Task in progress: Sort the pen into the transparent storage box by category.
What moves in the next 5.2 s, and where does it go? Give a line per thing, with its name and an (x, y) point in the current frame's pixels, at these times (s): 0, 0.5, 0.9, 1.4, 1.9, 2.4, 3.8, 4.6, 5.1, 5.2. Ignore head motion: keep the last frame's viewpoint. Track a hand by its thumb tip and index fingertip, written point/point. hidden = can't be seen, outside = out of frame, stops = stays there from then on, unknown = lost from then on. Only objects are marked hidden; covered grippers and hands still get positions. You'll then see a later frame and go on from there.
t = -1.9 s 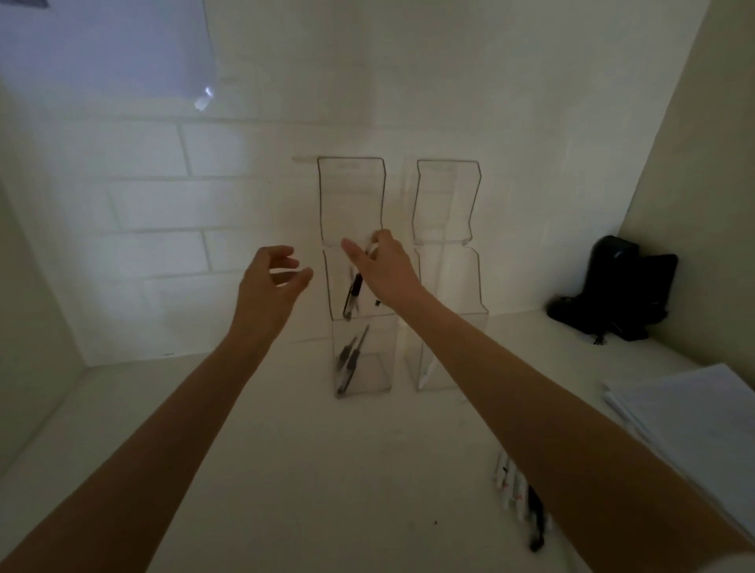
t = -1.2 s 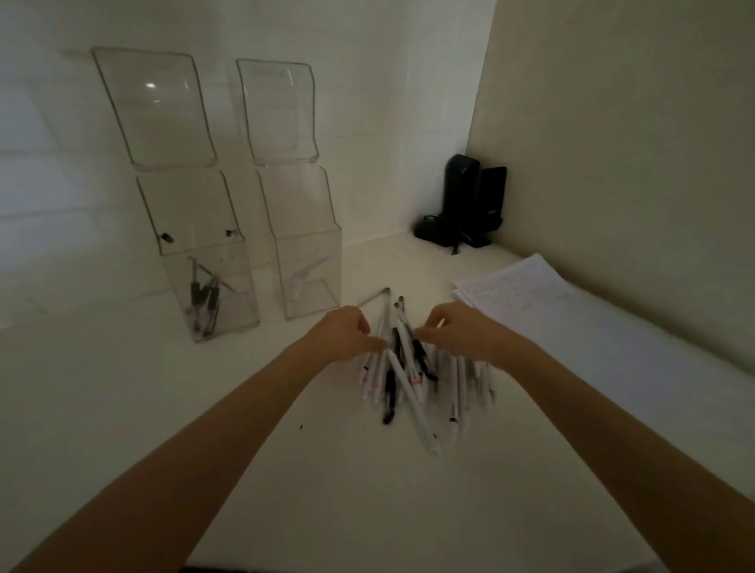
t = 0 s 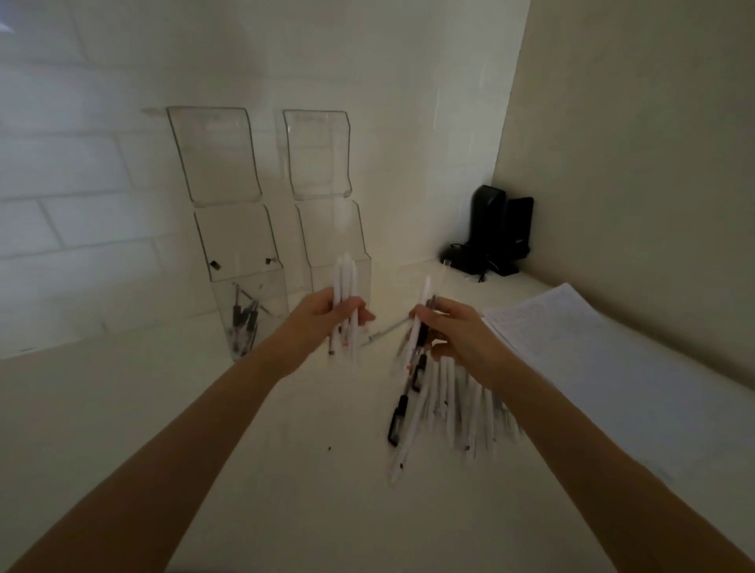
bunch of white pens: (344, 305) (331, 202) (337, 302) (337, 302) (337, 302) (337, 302) (337, 302) (337, 302) hidden hidden
black grip pen: (423, 331) (403, 240) (380, 198) (270, 203) (253, 304) hidden hidden hidden hidden hidden
white pen: (418, 321) (387, 251) (354, 232) hidden hidden hidden hidden hidden hidden hidden
bunch of white pens: hidden hidden hidden hidden hidden (408, 426) (406, 380) (293, 172) (339, 298) hidden
bunch of white pens: (448, 396) (448, 396) (448, 396) (448, 396) (448, 396) (448, 396) (476, 350) (364, 185) (340, 298) (340, 298)
left hand: (355, 296)/(367, 306) (346, 199)/(344, 199) (292, 209)/(284, 193) (260, 298)/(197, 256) (270, 314)/(214, 285) (387, 337)/(384, 322) (419, 366)/(409, 380) (303, 174)/(303, 183) (343, 224)/(318, 216) (348, 226)/(320, 212)
right hand: (414, 309)/(409, 319) (386, 236)/(383, 245) (369, 196)/(367, 210) (249, 203)/(257, 212) (401, 282)/(399, 290) (474, 341)/(471, 349) (471, 338)/(458, 348) (359, 175)/(360, 182) (406, 226)/(413, 228) (431, 238)/(435, 242)

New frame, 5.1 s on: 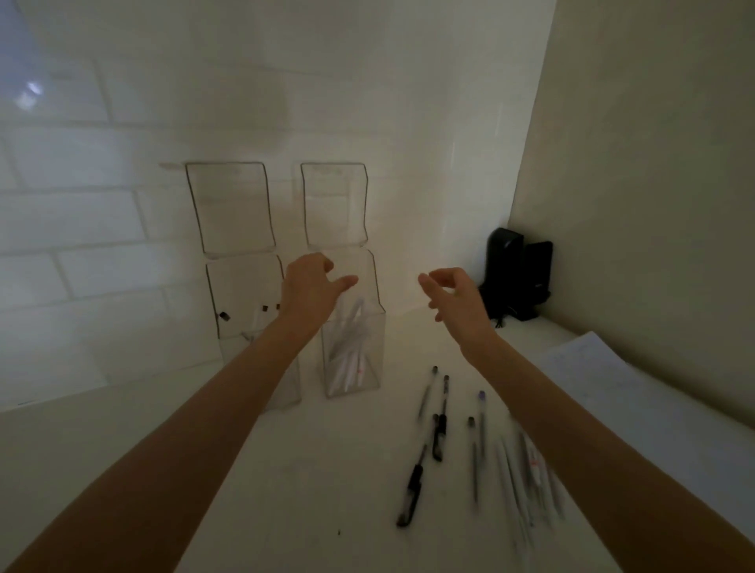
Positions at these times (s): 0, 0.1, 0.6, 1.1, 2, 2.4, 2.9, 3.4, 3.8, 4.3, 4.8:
black grip pen: (416, 475) (416, 475) (415, 479) (378, 430) (298, 324) (287, 239) (303, 323) (236, 345) hidden hidden hidden
white pen: hidden hidden hidden hidden (335, 317) (315, 264) hidden hidden hidden hidden hidden
bunch of white pens: (525, 479) (525, 479) (525, 479) (519, 448) (444, 373) (417, 342) (379, 353) (326, 344) (316, 349) (357, 357) (371, 370)
clear pen with black end: hidden (526, 454) (526, 452) (526, 451) (439, 364) (414, 333) (389, 324) (338, 310) (326, 317) (376, 337) (385, 349)
left hand: (355, 271)/(329, 262) (360, 273)/(331, 258) (439, 464)/(399, 429) (417, 407)/(401, 402) (326, 291)/(318, 314) (319, 233)/(304, 251) (314, 298)/(334, 302) (249, 264)/(226, 238) (313, 307)/(310, 307) (344, 319)/(352, 327) (373, 322)/(377, 340)
right hand: (421, 273)/(428, 275) (447, 286)/(451, 289) (504, 414)/(518, 425) (502, 453)/(532, 436) (431, 380)/(441, 382) (404, 350)/(413, 357) (359, 325)/(350, 336) (305, 310)/(300, 322) (290, 329)/(278, 336) (344, 337)/(327, 349) (357, 343)/(336, 357)

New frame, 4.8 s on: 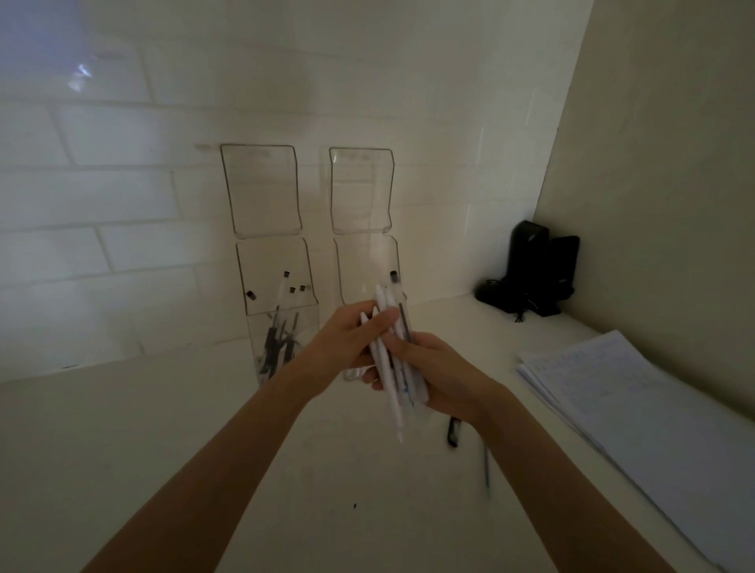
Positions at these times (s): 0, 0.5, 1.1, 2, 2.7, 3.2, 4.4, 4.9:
bunch of white pens: (392, 357) (349, 217) (368, 335) stops
clear pen with black end: (407, 337) (471, 343) (389, 268) (290, 330) stops
black grip pen: (454, 428) (454, 428) (454, 428) (454, 428) (454, 428) (461, 409) hidden hidden
clear pen with black end: (435, 394) (435, 394) (435, 394) (435, 394) (446, 377) (447, 377) hidden hidden
clear pen with blue end: (504, 426) (504, 426) (504, 426) (504, 426) (504, 426) (531, 437) (287, 241) (285, 312)
clear pen with black end: (486, 461) (486, 461) (486, 461) (486, 461) (486, 461) (486, 461) (291, 247) (289, 317)
left hand: (396, 309)/(400, 327) (344, 187)/(338, 209) (262, 260)/(237, 246) (294, 372)/(257, 341) (449, 381)/(431, 374) (463, 398)/(439, 395) (243, 255)/(228, 237) (265, 326)/(246, 289)
right hand: (380, 329)/(359, 341) (467, 320)/(445, 349) (373, 257)/(357, 275) (385, 336)/(380, 327) (486, 392)/(509, 410) (486, 413)/(493, 426) (292, 236)/(297, 238) (315, 296)/(304, 291)

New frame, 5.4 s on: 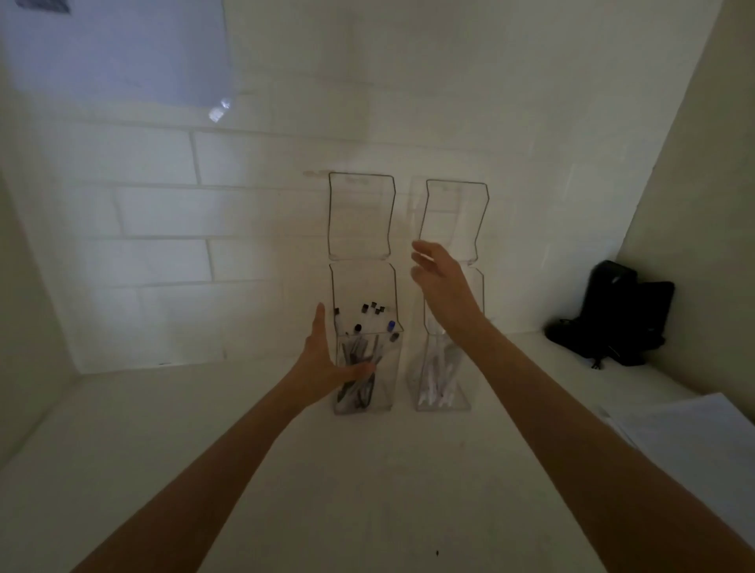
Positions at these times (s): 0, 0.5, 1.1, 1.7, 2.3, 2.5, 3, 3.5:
transparent lidded box of dark pens: (365, 333) (360, 337) (362, 345) (345, 316) stops
left hand: (376, 368)/(319, 302) (364, 373)/(325, 307) (357, 384)/(324, 336) (339, 367)/(289, 340) (450, 354)/(430, 315) (454, 358)/(421, 308) (465, 361)/(414, 305) (465, 365)/(418, 307)
right hand: (413, 270)/(410, 245) (429, 207)/(397, 210) (369, 353)/(382, 330) (371, 343)/(381, 329) (493, 353)/(479, 313) (476, 345)/(459, 292) (501, 223)/(488, 231) (517, 279)/(496, 267)

